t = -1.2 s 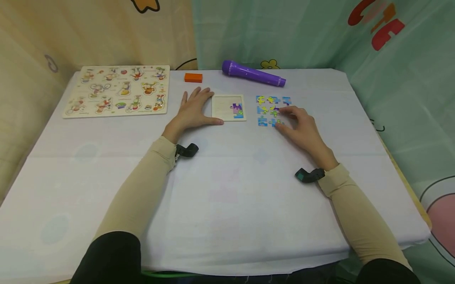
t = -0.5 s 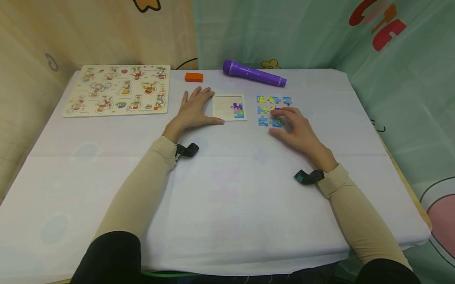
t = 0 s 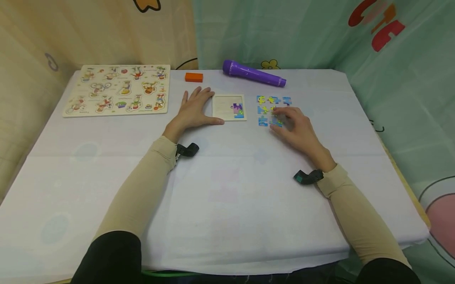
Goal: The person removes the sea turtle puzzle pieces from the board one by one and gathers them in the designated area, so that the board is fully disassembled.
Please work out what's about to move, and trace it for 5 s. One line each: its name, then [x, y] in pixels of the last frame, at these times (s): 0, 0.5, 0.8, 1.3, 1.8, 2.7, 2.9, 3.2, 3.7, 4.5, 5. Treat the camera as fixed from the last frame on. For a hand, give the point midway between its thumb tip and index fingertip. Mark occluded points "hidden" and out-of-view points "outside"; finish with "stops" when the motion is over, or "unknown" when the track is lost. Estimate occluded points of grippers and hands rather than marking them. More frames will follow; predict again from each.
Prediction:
purple jigsaw piece: [237, 106] [237, 106] [237, 106] [239, 103] [286, 107] [289, 111] stops
right hand: [273, 119] [240, 106] [237, 106] [241, 97] [292, 98] [291, 109] [291, 109] [291, 109] [295, 97] [287, 99] [291, 93]

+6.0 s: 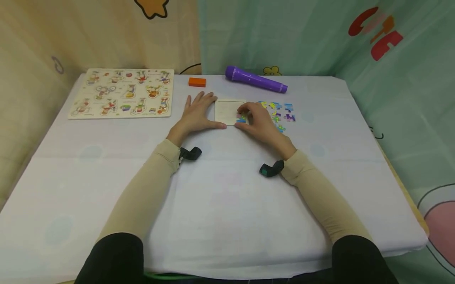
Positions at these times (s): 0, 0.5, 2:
blue, green and pink corner jigsaw piece: [242, 119] [243, 116] [293, 126]
right hand: [236, 117] [238, 113] [294, 125]

